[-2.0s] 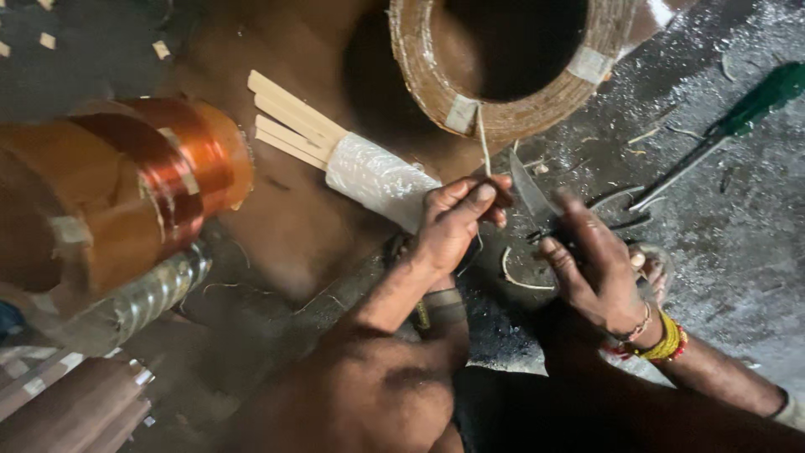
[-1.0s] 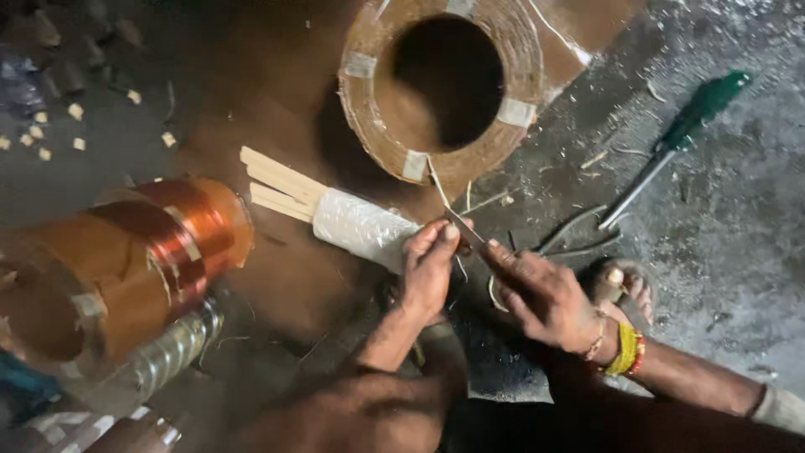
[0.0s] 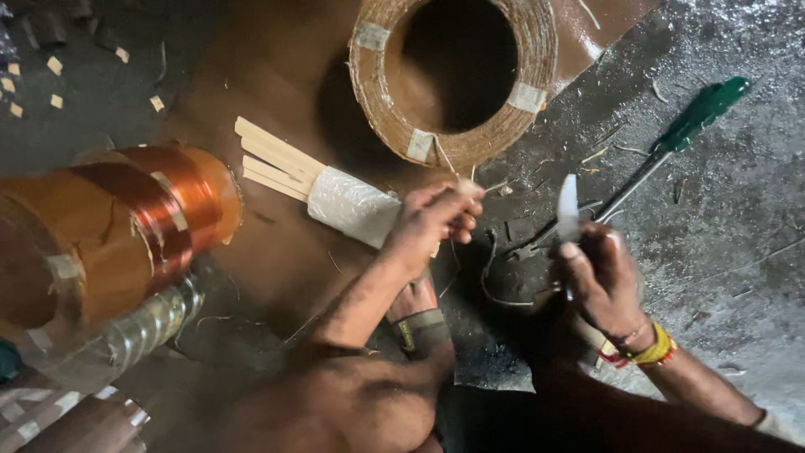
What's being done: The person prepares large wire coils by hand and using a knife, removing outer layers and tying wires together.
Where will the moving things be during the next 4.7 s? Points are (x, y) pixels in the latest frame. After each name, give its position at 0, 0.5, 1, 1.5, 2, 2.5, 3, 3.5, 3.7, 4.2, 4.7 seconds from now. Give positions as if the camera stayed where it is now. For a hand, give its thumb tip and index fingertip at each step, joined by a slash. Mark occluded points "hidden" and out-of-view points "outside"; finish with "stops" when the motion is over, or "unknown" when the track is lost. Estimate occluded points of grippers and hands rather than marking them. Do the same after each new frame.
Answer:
small steel knife: (569, 220) (506, 219) (456, 203) (456, 215) (445, 224) (451, 200) (458, 203) (441, 204) (427, 211) (462, 175) (454, 164)
paper-covered wire end of coil: (449, 164) (434, 178) (445, 170) (446, 176) (446, 171) (446, 166) (447, 170) (446, 170) (443, 167) (441, 183) (438, 179)
left hand: (458, 195)/(469, 204) (432, 219)/(447, 210) (439, 218)/(442, 217) (438, 222)/(442, 215) (436, 223)/(437, 212) (442, 215)/(441, 208) (439, 216)/(444, 210) (441, 217)/(441, 215) (433, 215)/(435, 221) (438, 217)/(441, 213) (437, 218)/(437, 213)
right hand: (571, 251)/(580, 232) (497, 244)/(513, 217) (460, 225)/(459, 195) (468, 235)/(466, 212) (474, 235)/(467, 206) (471, 215)/(481, 204) (470, 223)/(475, 207) (463, 217)/(460, 198) (454, 226)/(450, 195) (452, 205)/(446, 197) (444, 198)/(440, 203)

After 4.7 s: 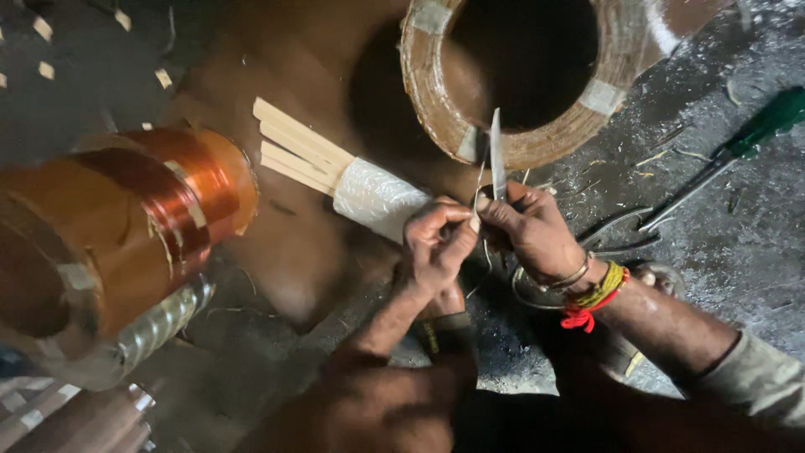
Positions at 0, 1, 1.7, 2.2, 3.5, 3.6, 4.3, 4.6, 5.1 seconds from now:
small steel knife: (498, 167) (471, 250) (461, 230) (528, 204) (542, 213) (539, 196) (480, 229) (580, 203) (547, 196)
paper-covered wire end of coil: (479, 182) (474, 174) (485, 162) (480, 180) (484, 182) (484, 177) (492, 165) (502, 178) (502, 178)
left hand: (475, 225)/(476, 220) (468, 225)/(462, 219) (467, 217)/(473, 224) (467, 218)/(467, 222) (472, 217)/(474, 218) (469, 214)/(473, 218) (452, 214)/(450, 209) (469, 201)/(476, 203) (467, 198)/(479, 209)
right hand: (484, 204)/(478, 208) (491, 260)/(469, 203) (474, 244)/(480, 199) (488, 231)/(478, 204) (492, 231)/(488, 207) (487, 223)/(488, 209) (503, 243)/(482, 198) (530, 212)/(519, 207) (518, 200)/(519, 200)

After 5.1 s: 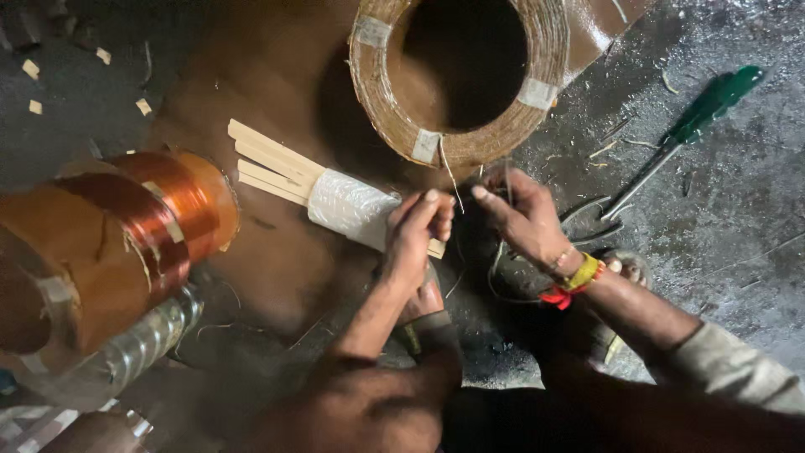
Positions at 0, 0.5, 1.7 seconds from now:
small steel knife: (509, 189) (549, 208) hidden
left hand: (433, 195)/(447, 206) (472, 198)/(482, 204) (482, 211)/(489, 207)
right hand: (482, 194)/(484, 195) (560, 220)/(550, 208) (531, 204)/(519, 163)

